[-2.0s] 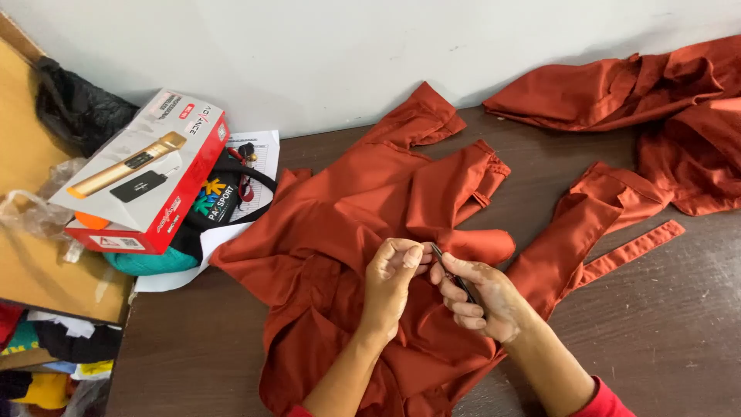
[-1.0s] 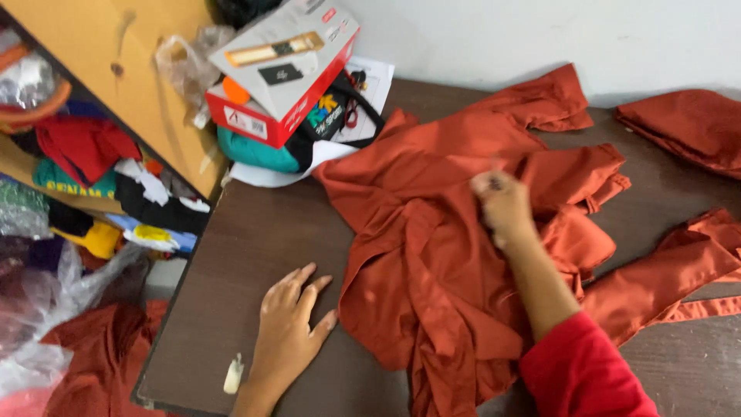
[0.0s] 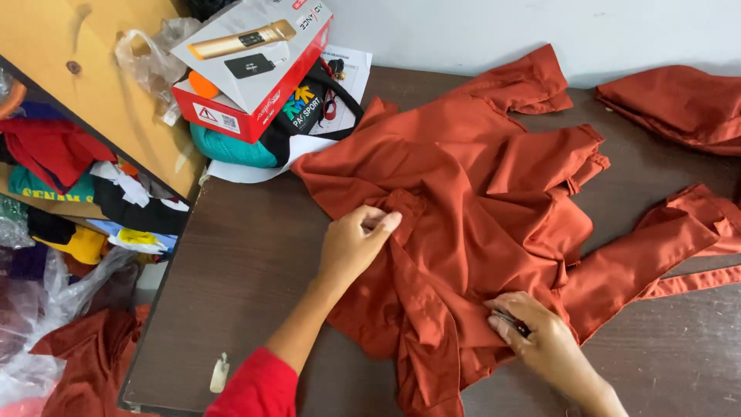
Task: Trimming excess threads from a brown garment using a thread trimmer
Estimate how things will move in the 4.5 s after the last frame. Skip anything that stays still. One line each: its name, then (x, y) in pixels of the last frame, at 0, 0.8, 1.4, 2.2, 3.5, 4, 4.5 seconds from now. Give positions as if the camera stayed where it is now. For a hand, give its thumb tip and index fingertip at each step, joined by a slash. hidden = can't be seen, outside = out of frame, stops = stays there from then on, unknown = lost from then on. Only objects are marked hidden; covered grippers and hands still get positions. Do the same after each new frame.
rust-brown long-sleeved shirt: (457, 220) (468, 208) (454, 201) stops
black metal thread trimmer: (513, 323) (459, 249) (447, 251) (438, 256) (441, 257) (454, 257) (441, 259)
left hand: (395, 217)/(390, 223) (409, 253)/(404, 233) (404, 242)/(412, 243) stops
right hand: (492, 322)/(486, 307) (434, 238)/(426, 232) (441, 251)/(453, 251) (431, 260)/(446, 253) (433, 259)/(446, 252) (445, 267)/(449, 257) (436, 259)/(440, 254)

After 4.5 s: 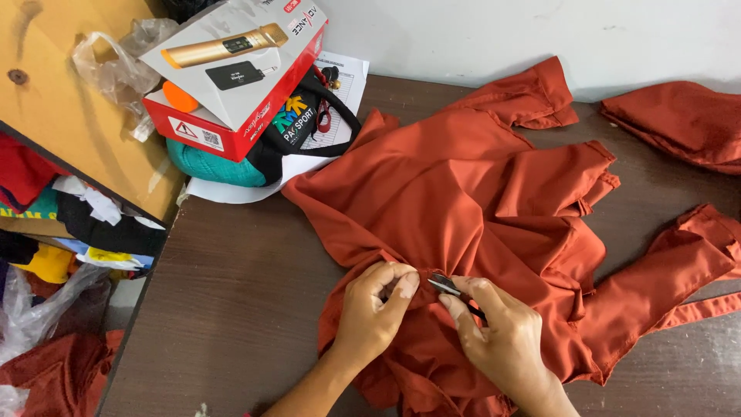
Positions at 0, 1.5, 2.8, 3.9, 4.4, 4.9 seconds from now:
black metal thread trimmer: (456, 294) (453, 324) (453, 329) (458, 322) (459, 298) (464, 333)
left hand: (413, 278)/(421, 282) (413, 273)/(419, 286) (417, 278)/(424, 289) (417, 277)/(425, 275) (426, 288)/(436, 286) (427, 287)/(436, 285)
right hand: (451, 295)/(456, 289) (430, 332)/(438, 331) (429, 352)/(430, 323) (440, 348)/(432, 313) (443, 298)/(455, 291) (442, 337)/(454, 348)

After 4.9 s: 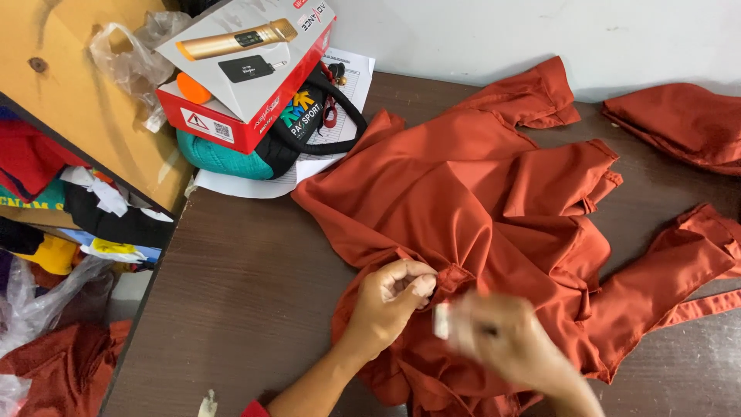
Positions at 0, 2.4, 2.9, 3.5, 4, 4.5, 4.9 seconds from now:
rust-brown long-sleeved shirt: (477, 232) (515, 181) (472, 184) (442, 190) (491, 201) (468, 192) (451, 193)
black metal thread trimmer: (465, 326) outside (718, 302) (611, 363) (623, 349) (543, 321) (547, 311)
left hand: (430, 281)/(438, 280) (429, 215)/(438, 147) (275, 265)/(279, 239) (278, 242)/(280, 220) (434, 302)/(446, 290) (517, 303)/(521, 300) (500, 287)/(508, 289)
right hand: (444, 330)/(456, 340) outside unknown

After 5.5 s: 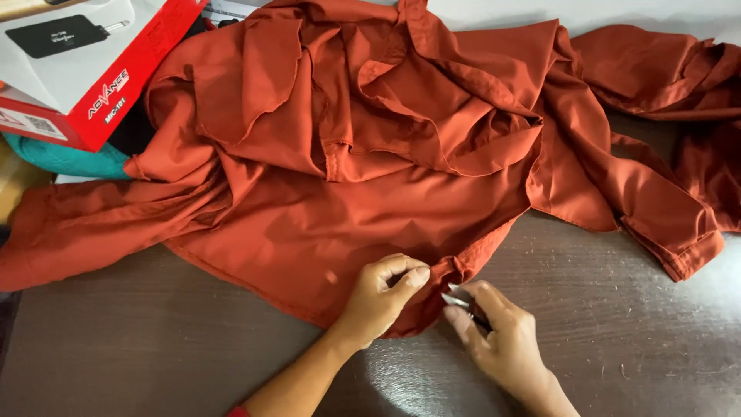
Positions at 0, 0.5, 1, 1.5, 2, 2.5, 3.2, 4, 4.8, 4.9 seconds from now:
rust-brown long-sleeved shirt: (353, 174) (356, 173) (355, 172) (355, 171) (362, 173) (370, 168) (361, 170) (364, 169) (426, 224) (416, 233)
black metal thread trimmer: (468, 307) (465, 300) (464, 299) (470, 305) (522, 305) (539, 341) (522, 332) (512, 334) (504, 292) (503, 290)
left hand: (424, 271)/(431, 278) (426, 274)/(435, 281) (430, 279)/(439, 286) (432, 281)/(440, 286) (436, 287)/(441, 289) (447, 340)/(463, 328) (454, 356)/(463, 343) (447, 354)/(455, 345) (203, 384)/(179, 387) (207, 383)/(185, 377)
right hand: (447, 314)/(453, 295) (452, 302)/(461, 290) (454, 299)/(456, 294) (443, 305)/(454, 280) (486, 295)/(496, 276) (535, 352)/(523, 312) (490, 330)/(493, 339) (509, 338)/(506, 313) (503, 294)/(501, 269) (498, 293)/(497, 267)

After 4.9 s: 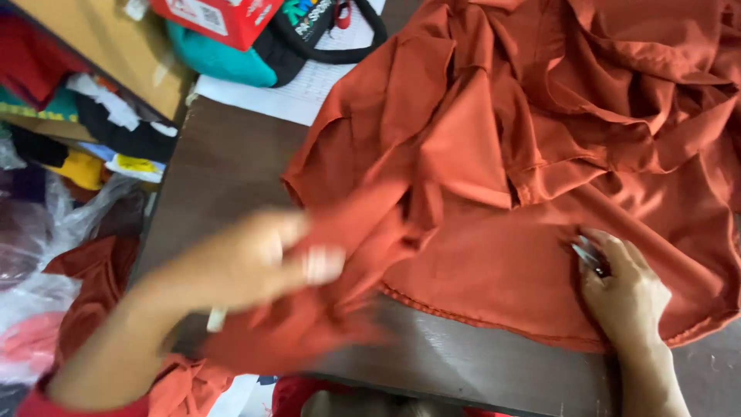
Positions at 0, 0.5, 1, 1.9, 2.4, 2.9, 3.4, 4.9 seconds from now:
rust-brown long-sleeved shirt: (515, 180) (519, 173) (519, 173) (519, 173) (519, 173) (519, 173) (519, 173) (498, 216)
black metal thread trimmer: (592, 257) (513, 289) (484, 388) (436, 342) outside outside outside (587, 361)
left hand: (327, 257)/(308, 249) (337, 210)/(349, 186) (267, 206)/(270, 174) (288, 183)/(287, 166) (291, 186)/(289, 171) (291, 184)/(288, 168) (482, 148)/(497, 132) (533, 287)/(515, 298)
right hand: (586, 259)/(590, 233) (504, 284)/(501, 268) (448, 377)/(470, 383) (421, 347)/(413, 326) outside outside outside (548, 340)/(541, 351)

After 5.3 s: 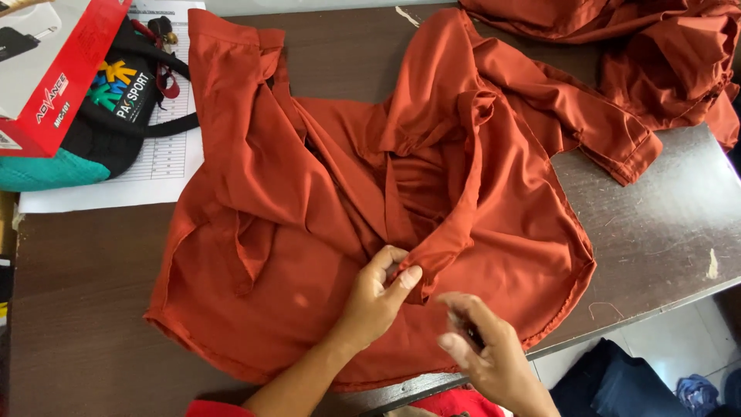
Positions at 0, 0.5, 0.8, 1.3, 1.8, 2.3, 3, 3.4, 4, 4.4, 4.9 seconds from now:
black metal thread trimmer: (469, 331) (452, 303) (452, 293) (460, 322) (466, 306) (446, 300) (454, 354) (464, 336) (483, 284) (503, 305) (483, 313)
left hand: (418, 269)/(417, 271) (419, 271)/(420, 271) (422, 272)/(428, 267) (408, 260)/(414, 271) (392, 248)/(401, 247) (393, 249)/(404, 242) (399, 259)/(395, 243) (420, 279)/(434, 268) (419, 286)/(429, 284) (397, 246)/(375, 268) (413, 274)/(418, 256)
right hand: (445, 331)/(438, 302) (448, 307)/(453, 287) (450, 299)/(451, 284) (435, 319)/(441, 324) (449, 313)/(452, 299) (434, 301)/(438, 291) (419, 351)/(440, 353) (428, 326)/(449, 336) (464, 279)/(482, 285) (476, 283)/(472, 275) (448, 291)/(444, 282)

